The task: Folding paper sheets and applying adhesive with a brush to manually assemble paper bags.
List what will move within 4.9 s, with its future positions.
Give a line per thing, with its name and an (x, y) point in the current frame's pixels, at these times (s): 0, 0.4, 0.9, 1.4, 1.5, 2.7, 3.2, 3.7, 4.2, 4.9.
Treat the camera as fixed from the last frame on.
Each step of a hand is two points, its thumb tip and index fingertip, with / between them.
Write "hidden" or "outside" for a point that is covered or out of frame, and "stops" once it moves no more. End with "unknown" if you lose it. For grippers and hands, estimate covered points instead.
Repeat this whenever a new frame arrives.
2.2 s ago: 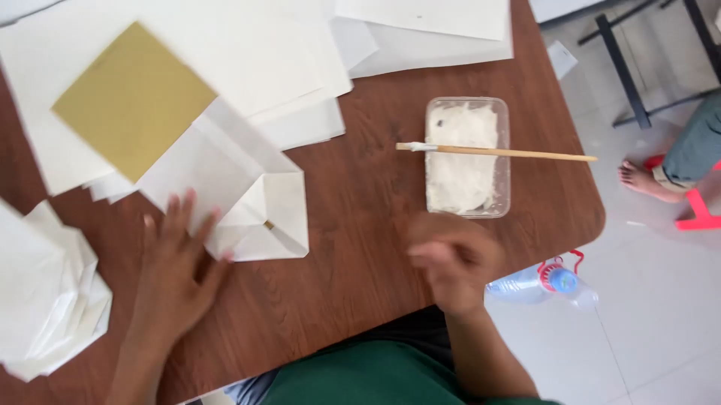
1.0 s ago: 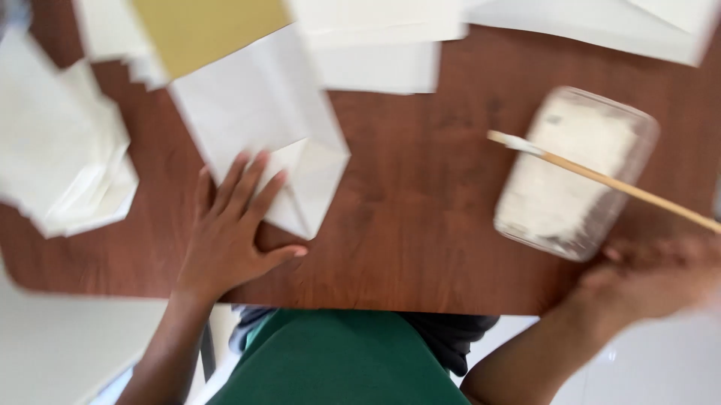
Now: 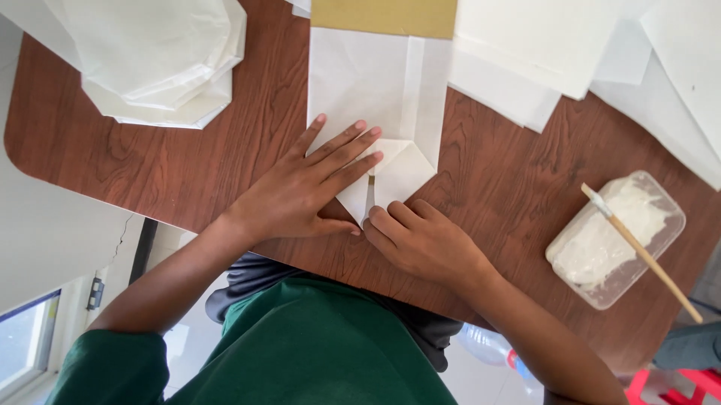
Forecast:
white paper bag with cardboard insert: (377, 99) (370, 116) (372, 111) (374, 103) stops
left hand: (361, 225)/(380, 156) (335, 213)/(336, 217) (335, 194)/(337, 207) (337, 193)/(333, 195) (336, 193)/(334, 194) (346, 175)/(341, 180) (348, 169)/(340, 174) (354, 173)/(340, 169) (350, 166)/(345, 157) (358, 170)/(352, 151)
right hand: (381, 215)/(379, 222) (367, 253)/(371, 234) (383, 206)/(389, 214) (389, 198)/(392, 201) (387, 200)/(388, 201) (374, 183)/(381, 186) (375, 181)/(385, 186) (372, 176)/(383, 177) (370, 171)/(395, 164) (377, 195)/(392, 163)

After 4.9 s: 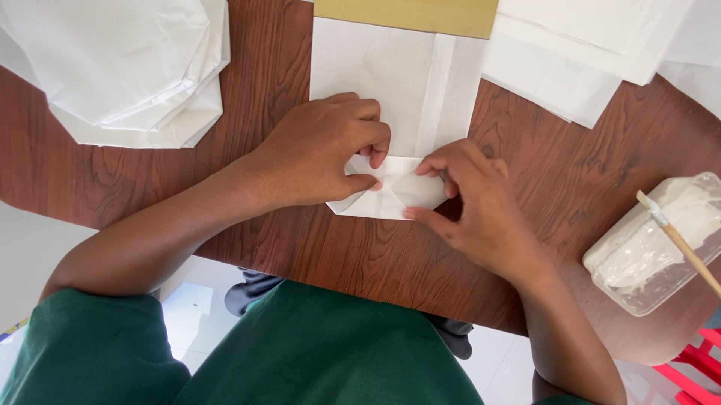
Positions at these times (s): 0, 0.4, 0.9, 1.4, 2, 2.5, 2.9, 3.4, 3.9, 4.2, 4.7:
left hand: (378, 185)/(370, 166) (369, 186)/(367, 164) (356, 211)/(372, 164) (361, 208)/(375, 176) (375, 200)/(373, 181) (372, 186)/(369, 183) (372, 179)/(365, 172) (373, 175)/(374, 185) (357, 208)/(369, 195) (341, 210)/(373, 194) (321, 210)/(371, 193)
right hand: (401, 213)/(417, 177) (342, 214)/(409, 169) (358, 189)/(405, 171) (390, 214)/(403, 198) (386, 200)/(390, 198) (383, 194)/(391, 191) (387, 195)/(400, 190) (393, 205)/(406, 198) (368, 212)/(400, 191) (388, 219)/(402, 195) (388, 211)/(396, 193)

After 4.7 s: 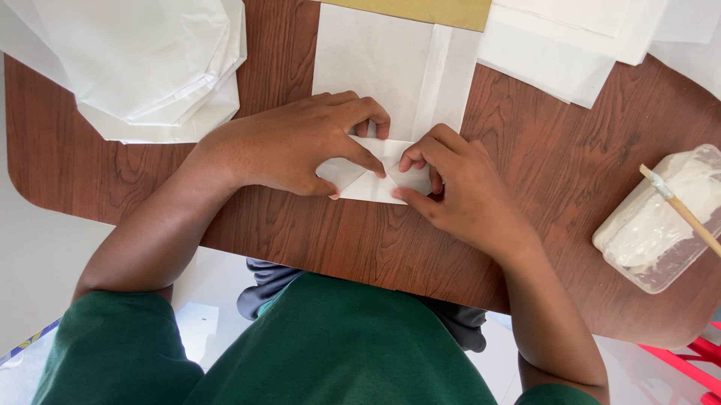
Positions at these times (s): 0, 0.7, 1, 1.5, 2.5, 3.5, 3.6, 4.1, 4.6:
white paper bag with cardboard insert: (394, 84) (393, 92) (391, 95) (409, 99) stops
wooden glue brush: (691, 219) (691, 219) (691, 219) (691, 219) outside (714, 362) outside outside outside
left hand: (333, 195)/(380, 177) (371, 162)/(376, 161) (376, 168)/(375, 156) (386, 107)/(372, 113) (340, 147)/(327, 106) (341, 99)/(310, 33) (347, 100)/(315, 32) (369, 108)/(331, 31) (438, 102)/outside
right hand: (398, 194)/(405, 175) (385, 252)/(381, 238) (403, 234)/(395, 235) outside outside outside outside outside outside

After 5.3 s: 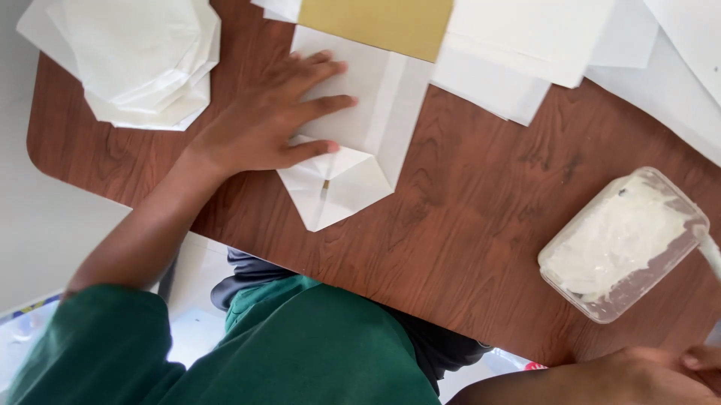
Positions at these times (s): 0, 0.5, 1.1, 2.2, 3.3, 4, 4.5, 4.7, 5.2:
wooden glue brush: (711, 254) (532, 241) (434, 254) (432, 266) (431, 263) (436, 260) (435, 271) (442, 274) (605, 278)
left hand: (337, 146)/(351, 102) (373, 170)/(398, 110) (373, 167)/(409, 97) (376, 172)/(406, 101) (374, 173)/(407, 101) (373, 173)/(408, 103) (373, 174)/(408, 104) (374, 173)/(407, 103) (382, 163)/(415, 98)
right hand: outside/(704, 385) (599, 249)/(566, 237) (444, 268)/(453, 256) (421, 268)/(431, 265) (433, 274)/(440, 267) (426, 263)/(429, 250) (411, 263)/(421, 257) (441, 286)/(448, 277) (694, 345)/outside

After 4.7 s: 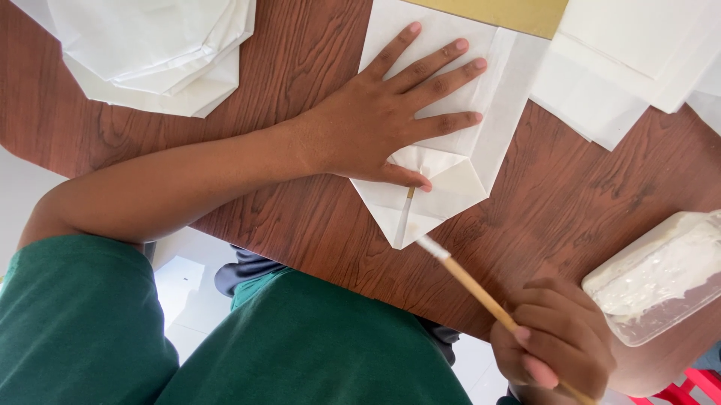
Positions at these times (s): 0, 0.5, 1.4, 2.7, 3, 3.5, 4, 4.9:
wooden glue brush: (507, 322) (693, 353) outside (537, 341) (497, 333) (547, 331) (513, 341) (568, 371)
left hand: (430, 192)/(482, 115) (443, 185)/(497, 114) (412, 165)/(452, 95) (444, 182)/(490, 111) stops
right hand: (537, 369)/(520, 333) outside outside outside/(535, 342) (506, 379)/(490, 334) (562, 371)/(540, 328) (506, 377)/(501, 328) (556, 391)/(521, 336)

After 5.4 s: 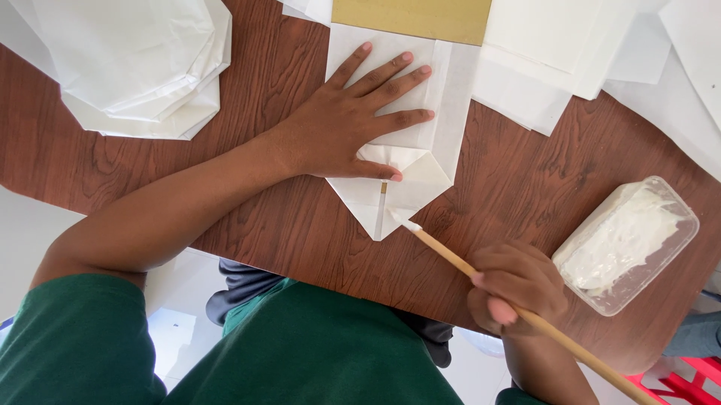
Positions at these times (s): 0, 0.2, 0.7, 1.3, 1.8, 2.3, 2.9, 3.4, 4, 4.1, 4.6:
wooden glue brush: (524, 312) (556, 291) (720, 242) (656, 231) (666, 242) (657, 237) stops
left hand: (401, 178)/(431, 113) (405, 177)/(434, 113) (403, 177)/(435, 113) (401, 161)/(433, 111) (390, 183)/(417, 112) (390, 186)/(421, 112) (385, 181)/(406, 123) (362, 202)/(357, 178) (378, 188)/(366, 183) (375, 186)/(364, 181) (378, 173)/(368, 173)
right hand: (495, 304)/(482, 279) (523, 296)/(497, 270) outside outside outside/(715, 305) (383, 248)/(378, 251) (388, 229)/(383, 240) (387, 189)/(387, 196) (399, 196)/(415, 182) (398, 201)/(408, 191) (400, 188)/(408, 190)

